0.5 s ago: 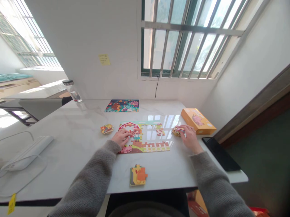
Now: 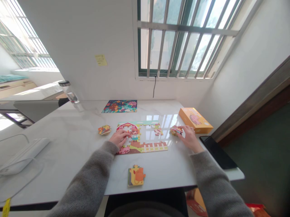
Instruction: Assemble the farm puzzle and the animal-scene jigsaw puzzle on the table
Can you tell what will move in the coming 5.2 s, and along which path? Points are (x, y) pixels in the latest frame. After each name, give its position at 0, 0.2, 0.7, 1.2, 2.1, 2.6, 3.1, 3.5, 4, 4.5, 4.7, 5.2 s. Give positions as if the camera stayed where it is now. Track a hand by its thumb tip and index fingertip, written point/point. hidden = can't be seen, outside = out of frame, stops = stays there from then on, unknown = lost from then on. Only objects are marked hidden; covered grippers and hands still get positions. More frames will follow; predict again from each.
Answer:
red barn puzzle piece: (178, 130) (170, 131) (138, 135) (142, 136) (142, 137) (140, 138) (138, 139) (135, 139) (127, 130) (124, 131) stops
left hand: (126, 137)/(130, 136) (130, 137)/(134, 135) (138, 142)/(139, 135) (140, 143)/(140, 136) (138, 142)/(138, 141) (138, 142)/(139, 138) (136, 140)/(137, 136) (122, 136)/(124, 132) (121, 134)/(123, 130) (122, 133)/(124, 130) (123, 134)/(125, 130) (124, 135)/(126, 131)
right hand: (178, 132)/(177, 129) (170, 134)/(169, 129) (142, 141)/(138, 135) (144, 136)/(144, 133) (145, 136)/(144, 134) (143, 140)/(142, 135) (143, 143)/(141, 137) (141, 143)/(139, 138) (132, 132)/(131, 129) (129, 131)/(127, 129) (128, 131)/(127, 130) (129, 136)/(127, 130)

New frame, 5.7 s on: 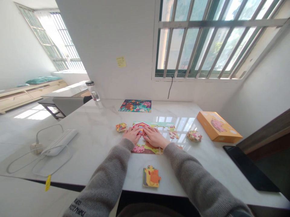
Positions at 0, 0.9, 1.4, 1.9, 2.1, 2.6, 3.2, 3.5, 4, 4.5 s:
pink and yellow puzzle piece: (194, 135) (196, 135) (197, 135) (178, 134) (168, 135) (157, 136) (173, 132) (173, 132) (167, 135) (161, 142)
left hand: (140, 135)/(141, 131) (143, 139)/(146, 136) (143, 139)/(146, 136) (148, 139)/(151, 134) (153, 142)/(157, 132) (154, 141)/(157, 138) (148, 136)/(151, 134) (148, 138)/(152, 136) (148, 140)/(151, 139) (152, 146)/(154, 147)
right hand: (144, 137)/(142, 130) (187, 135)/(183, 131) (196, 137)/(196, 135) (182, 139)/(180, 132) (170, 140)/(167, 131) (161, 143)/(157, 133) (175, 133)/(174, 127) (177, 133)/(175, 128) (170, 138)/(168, 133) (164, 143)/(162, 143)

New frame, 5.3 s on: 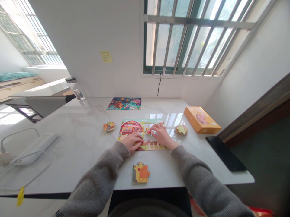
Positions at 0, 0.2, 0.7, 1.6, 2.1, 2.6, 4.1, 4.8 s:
yellow-green puzzle piece: (181, 129) (181, 129) (181, 129) (181, 129) (181, 129) (181, 129) (148, 136) (145, 132)
left hand: (141, 143)/(144, 144) (142, 143)/(144, 144) (141, 140)/(144, 133) (142, 139)/(145, 134) (141, 138)/(144, 134) (140, 139)/(143, 137) (146, 143)/(148, 135) (143, 138)/(144, 130)
right hand: (152, 132)/(149, 131) (151, 132)/(148, 132) (151, 133)/(148, 132) (151, 136)/(148, 133) (156, 134)/(152, 129) (185, 132)/(183, 129) (154, 143)/(151, 134) (147, 131)/(144, 130)

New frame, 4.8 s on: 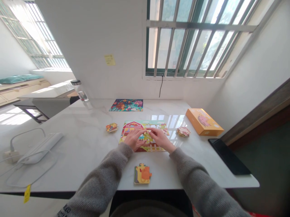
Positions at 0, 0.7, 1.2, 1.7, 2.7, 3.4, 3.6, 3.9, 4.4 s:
yellow-green puzzle piece: (147, 133) (148, 135) (148, 134) (147, 135) (156, 130) (149, 128) stops
left hand: (145, 139)/(146, 132) (144, 141)/(148, 132) (144, 140)/(146, 133) (145, 140)/(144, 136) (144, 131)/(146, 128) (144, 132)/(145, 128) (145, 132)/(147, 127) (146, 133)/(148, 128) (147, 134)/(149, 128)
right hand: (149, 132)/(145, 131) (151, 134)/(152, 131) (149, 136)/(148, 131) (151, 140)/(148, 132) (158, 134)/(156, 130) (152, 129)/(150, 127) (152, 129)/(149, 127) (152, 129)/(149, 127) (155, 132)/(148, 128)

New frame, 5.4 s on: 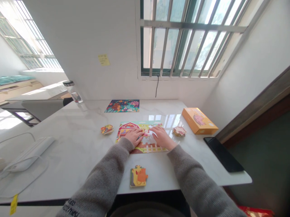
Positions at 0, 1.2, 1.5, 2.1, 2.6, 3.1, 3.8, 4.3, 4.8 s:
brown and pink puzzle piece: (179, 130) (175, 130) (157, 134) (149, 136) (152, 139) (151, 134) (153, 133) (151, 135) (151, 136)
left hand: (142, 137)/(145, 134) (143, 138)/(145, 133) (146, 140)/(148, 129) (144, 140)/(145, 133) (148, 144)/(150, 136) (150, 142)/(150, 131) (148, 139)/(149, 131) (147, 140)/(150, 132) (148, 142)/(150, 132)
right hand: (154, 134)/(149, 131) (176, 133)/(176, 130) (159, 137)/(156, 131) (153, 139)/(147, 132) (155, 136)/(152, 131) (154, 133)/(155, 132) (153, 136)/(153, 129) (157, 138)/(153, 129) (157, 139)/(153, 132)

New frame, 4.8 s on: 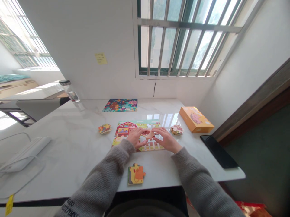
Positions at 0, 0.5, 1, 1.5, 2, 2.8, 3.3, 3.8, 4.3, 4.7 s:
brown and cream puzzle piece: (177, 128) (177, 128) (177, 128) (177, 128) (177, 128) (177, 129) (178, 129) (153, 132) (145, 130) (145, 131)
left hand: (146, 140)/(148, 131) (145, 139)/(148, 135) (145, 140)/(148, 137) (148, 144)/(152, 142) (147, 142)/(150, 141) (144, 140)/(145, 141) (144, 139)/(145, 140) (145, 139)/(147, 129) (144, 134)/(142, 128) (145, 136)/(144, 130)
right hand: (155, 138)/(151, 131) (156, 139)/(153, 135) (156, 140)/(154, 138) (159, 140)/(154, 142) (162, 137)/(156, 133) (178, 131)/(176, 128) (180, 131)/(179, 128) (156, 137)/(153, 128) (148, 134)/(146, 126) (151, 131)/(149, 125)

